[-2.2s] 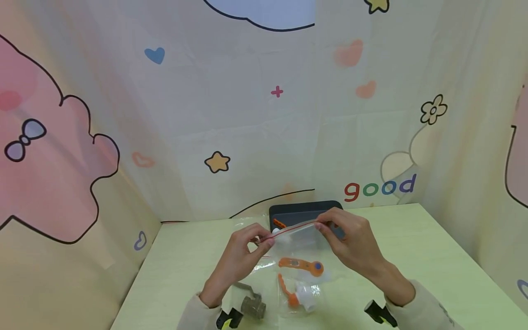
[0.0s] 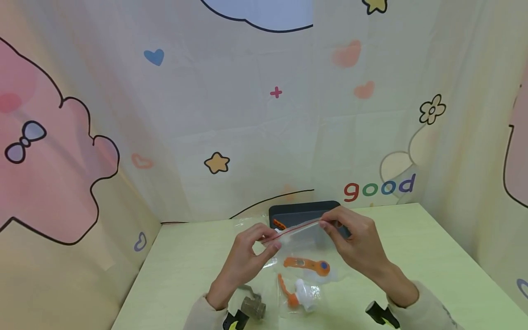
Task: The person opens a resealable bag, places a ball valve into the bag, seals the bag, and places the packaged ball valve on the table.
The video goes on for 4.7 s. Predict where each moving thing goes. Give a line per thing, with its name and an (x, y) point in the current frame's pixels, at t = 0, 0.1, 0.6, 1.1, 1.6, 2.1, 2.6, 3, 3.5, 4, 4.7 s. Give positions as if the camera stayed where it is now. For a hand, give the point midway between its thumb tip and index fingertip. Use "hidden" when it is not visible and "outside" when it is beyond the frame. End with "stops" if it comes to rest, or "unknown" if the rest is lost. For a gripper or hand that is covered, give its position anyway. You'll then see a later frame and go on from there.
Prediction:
large clear zip bag containing a white and orange valve: (304, 256) (303, 256) (309, 255) (314, 254) (320, 257) (333, 260) (342, 266) (351, 279) (352, 282) (350, 274) (348, 270)
left hand: (280, 237) (281, 237) (279, 236) (276, 238) (278, 240) (287, 240) (308, 248) (319, 263) (320, 265) (313, 245) (310, 239)
right hand: (318, 221) (317, 221) (318, 221) (322, 221) (327, 222) (339, 222) (365, 230) (375, 246) (368, 246) (357, 230) (349, 227)

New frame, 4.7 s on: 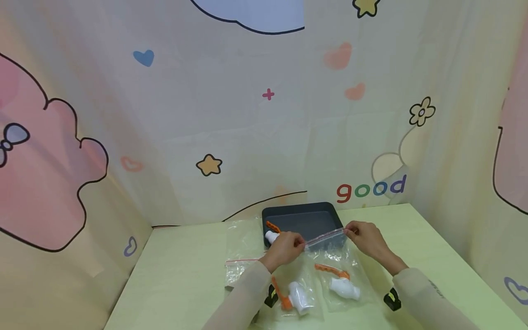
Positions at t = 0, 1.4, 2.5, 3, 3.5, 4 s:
large clear zip bag containing a white and orange valve: (339, 273) (336, 260) stops
left hand: (303, 240) (259, 229) (252, 243) (253, 247) (253, 249) (250, 238)
right hand: (341, 228) (311, 221) (289, 253) (287, 257) (289, 258) (292, 249)

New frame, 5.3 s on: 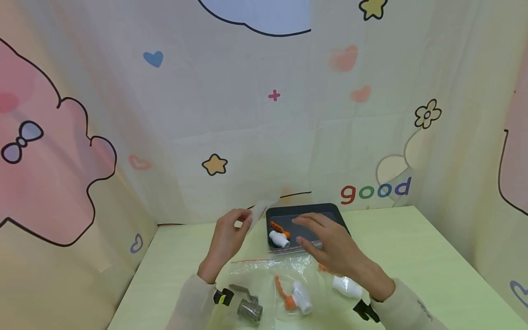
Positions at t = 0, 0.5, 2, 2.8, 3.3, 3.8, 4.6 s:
small clear zip bag: (260, 212) (269, 210) (269, 216) (280, 218) (283, 224) (280, 238) (271, 247)
left hand: (254, 213) (266, 214) (287, 228) (267, 227) (269, 229) (268, 231) (260, 233)
right hand: (295, 228) (287, 225) (285, 229) (309, 221) (308, 225) (300, 235) (290, 215)

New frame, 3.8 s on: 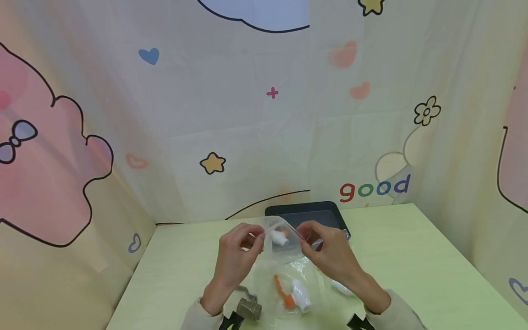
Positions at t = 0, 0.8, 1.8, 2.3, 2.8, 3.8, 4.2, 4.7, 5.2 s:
small clear zip bag: (279, 237) (270, 247) (267, 249) stops
white ball valve with orange handle: (280, 235) (280, 235) (280, 235) (279, 234) (280, 232) (289, 234) (289, 233) (289, 226) (302, 220)
right hand: (299, 234) (289, 214) (281, 213) (278, 226) (282, 228) (301, 228) (304, 230) (299, 218) (306, 208)

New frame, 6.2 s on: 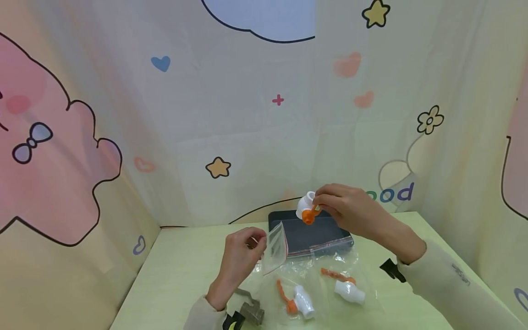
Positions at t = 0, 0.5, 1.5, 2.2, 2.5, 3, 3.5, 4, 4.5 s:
small clear zip bag: (275, 250) (281, 249) (287, 246) (290, 248) (290, 253) (288, 259) (286, 258) stops
white ball valve with orange handle: (308, 208) (300, 215) (293, 239) (290, 249) (289, 260) (287, 274) (286, 273) stops
left hand: (268, 234) (273, 233) (281, 231) (286, 232) (287, 234) (283, 231) (276, 227) (271, 224) (268, 225)
right hand: (316, 205) (313, 211) (303, 234) (293, 243) (290, 244) (291, 248) (294, 246) (296, 248) (293, 234)

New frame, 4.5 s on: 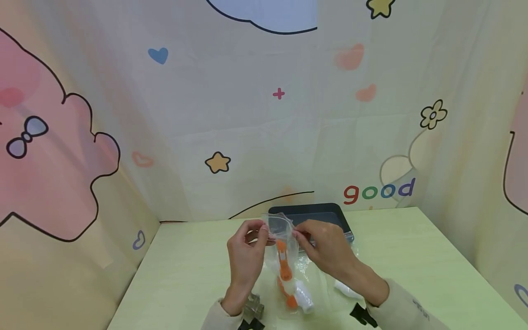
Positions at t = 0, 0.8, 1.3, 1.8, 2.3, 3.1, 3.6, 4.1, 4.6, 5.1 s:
small clear zip bag: (284, 255) (295, 256) (292, 258) (292, 259) (294, 259) (294, 259) (293, 259) (293, 259) (296, 258) (298, 256)
white ball valve with orange handle: (285, 268) (302, 271) (297, 274) (298, 276) (300, 276) (300, 276) (299, 275) (301, 274) (304, 275) (306, 270)
left hand: (269, 221) (286, 222) (295, 227) (292, 230) (289, 231) (282, 235) (277, 237) stops
right hand: (294, 231) (302, 226) (298, 227) (298, 228) (301, 228) (302, 228) (301, 227) (302, 227) (308, 226) (311, 224)

